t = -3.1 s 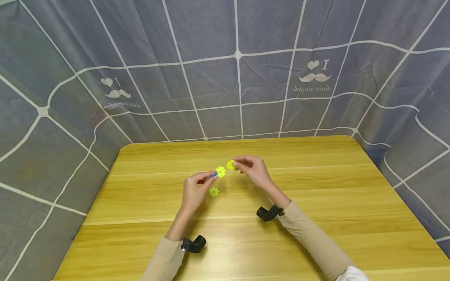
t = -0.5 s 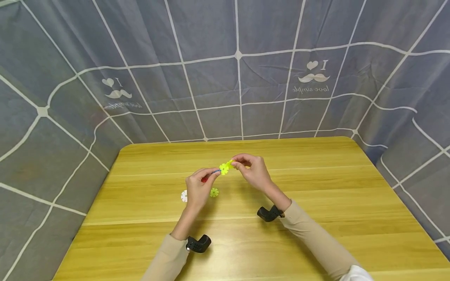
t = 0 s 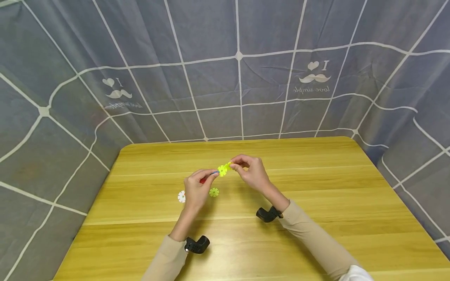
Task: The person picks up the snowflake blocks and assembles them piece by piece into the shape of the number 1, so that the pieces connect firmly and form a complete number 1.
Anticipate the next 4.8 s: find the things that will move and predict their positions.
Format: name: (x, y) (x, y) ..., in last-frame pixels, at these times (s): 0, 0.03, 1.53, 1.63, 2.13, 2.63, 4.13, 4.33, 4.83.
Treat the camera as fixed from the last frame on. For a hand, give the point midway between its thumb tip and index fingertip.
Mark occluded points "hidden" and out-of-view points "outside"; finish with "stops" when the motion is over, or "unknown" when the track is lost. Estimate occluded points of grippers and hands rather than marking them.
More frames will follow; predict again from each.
multicolored chain of snowflake blocks: (214, 173) (214, 173) (210, 175) stops
yellow-green snowflake block: (228, 165) (228, 165) (225, 166) (225, 166) (221, 166) (215, 164) (213, 167) stops
yellow-green snowflake block: (214, 192) (214, 192) (214, 192) (214, 192) (214, 192) (214, 192) (223, 193) (225, 191) (227, 181)
right hand: (228, 165) (228, 165) (226, 164) (225, 164) (223, 164) (217, 179) (219, 191) (221, 188) (224, 178)

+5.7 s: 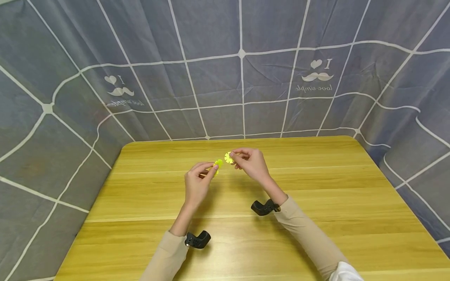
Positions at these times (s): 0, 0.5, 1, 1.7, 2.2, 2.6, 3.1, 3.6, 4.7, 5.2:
multicolored chain of snowflake blocks: (214, 173) (220, 174) (221, 174) (220, 171) (222, 173) (216, 183) (217, 182) (222, 182) (235, 171) (236, 171)
yellow-green snowflake block: (219, 163) (223, 165) (225, 165) (225, 164) (225, 162) (223, 160) (218, 157) (221, 158) (236, 151) (237, 154)
yellow-green snowflake block: (229, 158) (229, 160) (229, 161) (228, 161) (229, 158) (227, 153) (220, 150) (223, 150) (236, 145) (238, 148)
left hand: (215, 165) (219, 167) (221, 167) (222, 166) (222, 165) (220, 162) (217, 159) (220, 160) (228, 172) (230, 173)
right hand: (228, 154) (227, 156) (227, 157) (227, 157) (227, 154) (230, 158) (222, 178) (223, 183) (237, 170) (238, 170)

